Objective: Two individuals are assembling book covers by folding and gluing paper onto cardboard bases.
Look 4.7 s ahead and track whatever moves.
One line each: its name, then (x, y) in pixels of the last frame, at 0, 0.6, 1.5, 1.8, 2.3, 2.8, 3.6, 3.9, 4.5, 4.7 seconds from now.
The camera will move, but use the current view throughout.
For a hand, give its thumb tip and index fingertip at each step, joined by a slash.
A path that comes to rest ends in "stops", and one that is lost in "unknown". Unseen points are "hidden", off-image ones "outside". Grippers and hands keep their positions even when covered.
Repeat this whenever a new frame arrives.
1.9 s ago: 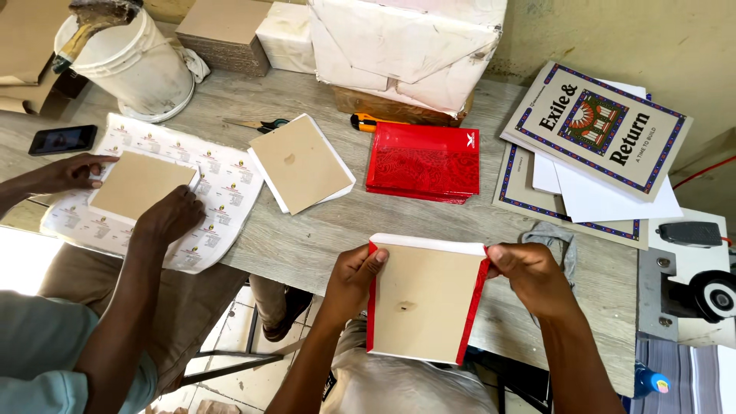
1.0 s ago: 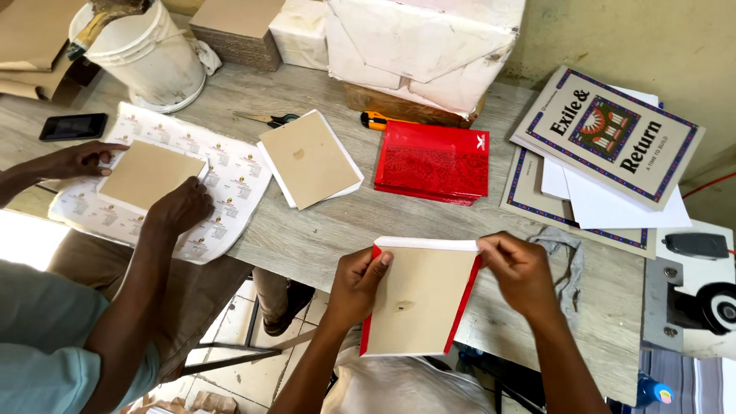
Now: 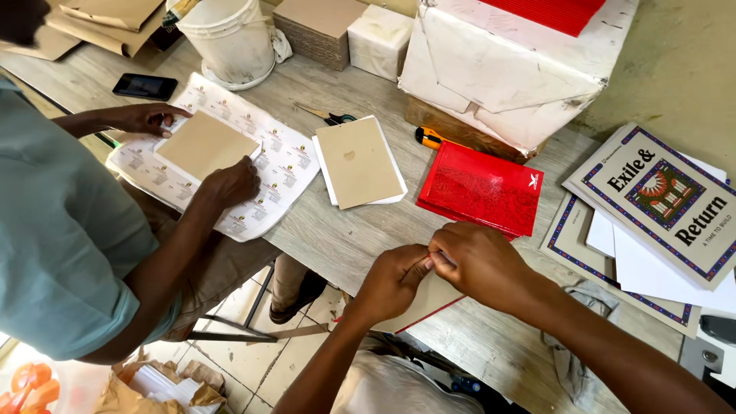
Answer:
cardboard cover with red folded edges: (423, 299) (428, 298) (420, 287) (423, 291) (426, 295) (434, 294) (439, 298) stops
grey cloth rag: (577, 339) (577, 339) (577, 339) (577, 339) (577, 339) (577, 339) (577, 339) (577, 339) (577, 339) (578, 309)
left hand: (436, 254)/(425, 279) (436, 257)/(437, 273) (385, 227)/(392, 245) (395, 225)/(403, 245) (393, 224)/(404, 248) (414, 231)/(422, 235) (437, 261)/(437, 243) (451, 266)/(463, 242) (460, 269)/(457, 250) (458, 269)/(461, 250)
right hand: (435, 256)/(443, 260) (442, 249)/(451, 258) (499, 262)/(494, 246) (470, 285)/(463, 296) (483, 273)/(474, 264) (484, 256)/(482, 249) (472, 269)/(480, 255) (469, 267)/(476, 253) (526, 325)/(547, 313) (549, 331)/(549, 320)

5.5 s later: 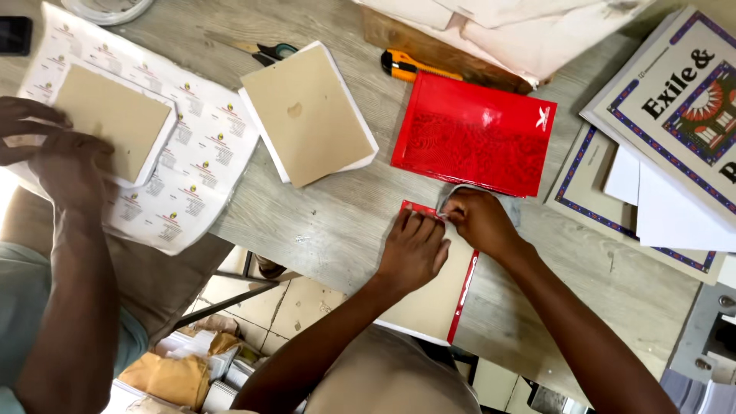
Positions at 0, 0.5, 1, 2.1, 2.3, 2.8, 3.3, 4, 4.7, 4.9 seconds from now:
cardboard cover with red folded edges: (430, 279) (431, 278) (430, 279) (425, 275) (453, 313) (470, 372) (480, 363) (489, 365) (468, 359) (467, 322)
grey cloth rag: (489, 205) (476, 207) (464, 194) (579, 302) stops
left hand: (448, 242)/(443, 225) (441, 250)/(425, 215) (434, 246)/(421, 222) (372, 312)/(372, 331) (388, 311)/(391, 324) (422, 299)/(407, 301) (434, 285)/(429, 294) (455, 291)/(445, 302) (462, 287)/(461, 300) (398, 325)/(432, 267)
right hand: (449, 216)/(448, 218) (447, 214)/(450, 219) (406, 200)/(409, 203) (484, 295)/(477, 285) (395, 308)/(385, 288) (440, 294)/(425, 288) (458, 295)/(443, 286) (470, 300)/(454, 291) (475, 300)/(465, 291) (520, 287)/(510, 279)

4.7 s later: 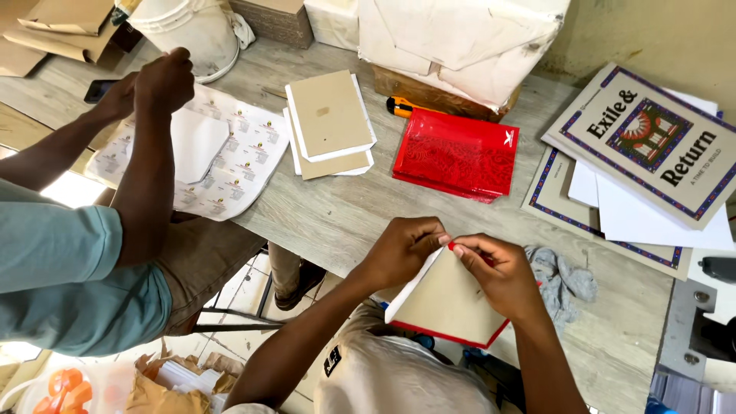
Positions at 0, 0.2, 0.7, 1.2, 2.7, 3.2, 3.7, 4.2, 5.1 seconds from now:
cardboard cover with red folded edges: (453, 299) (454, 277) (416, 277) (403, 287) (399, 266) (405, 271) (417, 272) (418, 270) (420, 261)
left hand: (444, 234)/(445, 247) (390, 231)/(421, 222) (397, 244)/(400, 266) (403, 240)/(399, 265) (374, 212)/(356, 235) (379, 217)/(387, 222) (392, 224)/(393, 215) (414, 237)/(400, 213) (426, 235)/(420, 219)
right hand: (457, 251)/(449, 245) (493, 242)/(485, 238) (468, 235)/(464, 204) (405, 236)/(418, 236) (464, 255)/(453, 248) (461, 242)/(456, 237) (459, 229)/(457, 224) (460, 231)/(456, 226) (518, 267)/(531, 247)

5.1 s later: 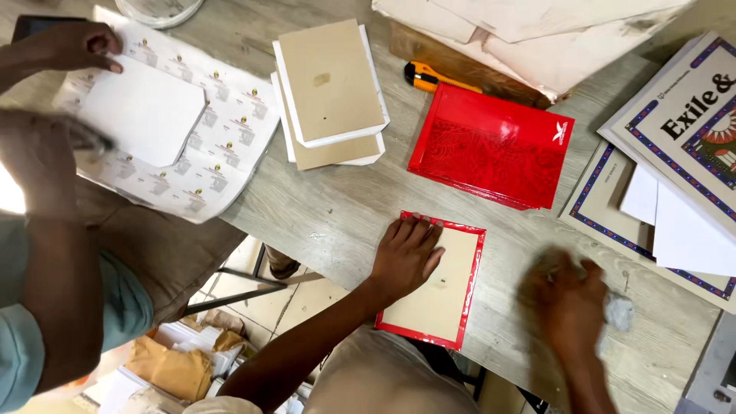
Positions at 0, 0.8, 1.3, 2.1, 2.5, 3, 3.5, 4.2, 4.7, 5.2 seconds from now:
cardboard cover with red folded edges: (434, 281) (426, 283) (428, 286) (424, 285) (424, 287) (424, 290) (423, 285) (423, 287) (496, 153) (496, 153)
grey cloth rag: (606, 309) (493, 218) (480, 218) (499, 221) (465, 220) (585, 270) (586, 310) stops
cardboard cover with white paper flaps: (337, 152) (337, 152) (337, 152) (337, 152) (337, 152) (337, 152) (337, 152) (337, 152) (334, 153) (286, 169)
left hand: (442, 248)/(437, 228) (441, 249)/(434, 232) (441, 247)/(431, 234) (431, 256)/(416, 225) (433, 257)/(414, 230) (355, 295)/(352, 307) (371, 311)/(375, 335) (341, 278)/(342, 303) (295, 148)/(287, 151) (236, 178)/(233, 182)
right hand: (541, 283)/(559, 260) (441, 223)/(445, 228) (430, 222)/(436, 228) (463, 235)/(465, 243) (436, 229)/(438, 234) (542, 296)/(553, 301) (471, 230)/(464, 253) (505, 291)/(487, 281) (557, 217)/(579, 201) (493, 271)/(483, 264)

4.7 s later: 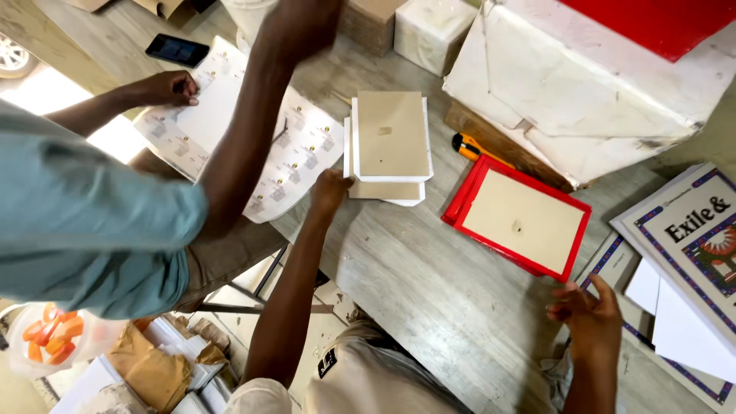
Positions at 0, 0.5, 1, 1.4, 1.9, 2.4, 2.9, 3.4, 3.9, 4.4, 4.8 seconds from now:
grey cloth rag: (560, 370) (560, 370) (560, 370) (560, 370) (560, 370) (560, 370) (560, 370) (522, 283) (517, 286) (545, 333) (510, 312)
cardboard cover with white paper flaps: (384, 189) (358, 188) (443, 292) (445, 369) (458, 323) (460, 315) stops
left hand: (353, 177)/(345, 179) (318, 186)/(313, 189) (393, 342)/(382, 320) (414, 331)/(422, 322) (437, 281)/(441, 264) (451, 289)/(460, 261) (485, 307)/(502, 294) (485, 308)/(499, 296) (487, 306)/(494, 297) (485, 317)/(480, 273) (476, 303)/(467, 273)
right hand: (572, 283)/(593, 275) (508, 320)/(499, 313) (488, 348)/(500, 319) (502, 375)/(501, 366) (504, 322)/(506, 303) (484, 302)/(509, 295) (505, 316)/(512, 308) (504, 294)/(502, 291) (508, 303)/(509, 302) (547, 333)/(548, 328) (509, 298)/(505, 296)

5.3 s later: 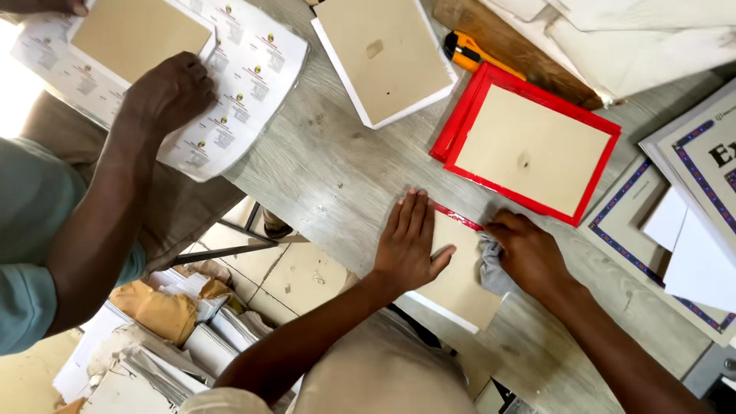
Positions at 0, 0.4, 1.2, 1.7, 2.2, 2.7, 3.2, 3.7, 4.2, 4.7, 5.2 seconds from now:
grey cloth rag: (497, 263) (438, 219) (516, 274) (596, 335) stops
cardboard cover with white paper flaps: (451, 265) (456, 269) (456, 259) (451, 267) (494, 279) (456, 337) (453, 316) (453, 305) (457, 284) (461, 285) (468, 287)
left hand: (456, 249)/(430, 202) (446, 241)/(427, 208) (446, 235)/(424, 205) (449, 258)/(428, 206) (447, 248)/(442, 247) (446, 337)/(495, 266) (418, 266)/(405, 256) (413, 253)/(416, 247) (425, 229)/(432, 220) (431, 242)/(438, 225) (470, 261)/(479, 244)
right hand: (507, 242)/(487, 237) (438, 201)/(424, 197) (545, 267)/(526, 255) (594, 372)/(624, 360) (462, 362)/(471, 315) (490, 324)/(474, 310) (502, 331)/(507, 326) (507, 312)/(508, 300) (519, 285)/(528, 277) (503, 285)/(522, 272) (481, 266)/(513, 252)

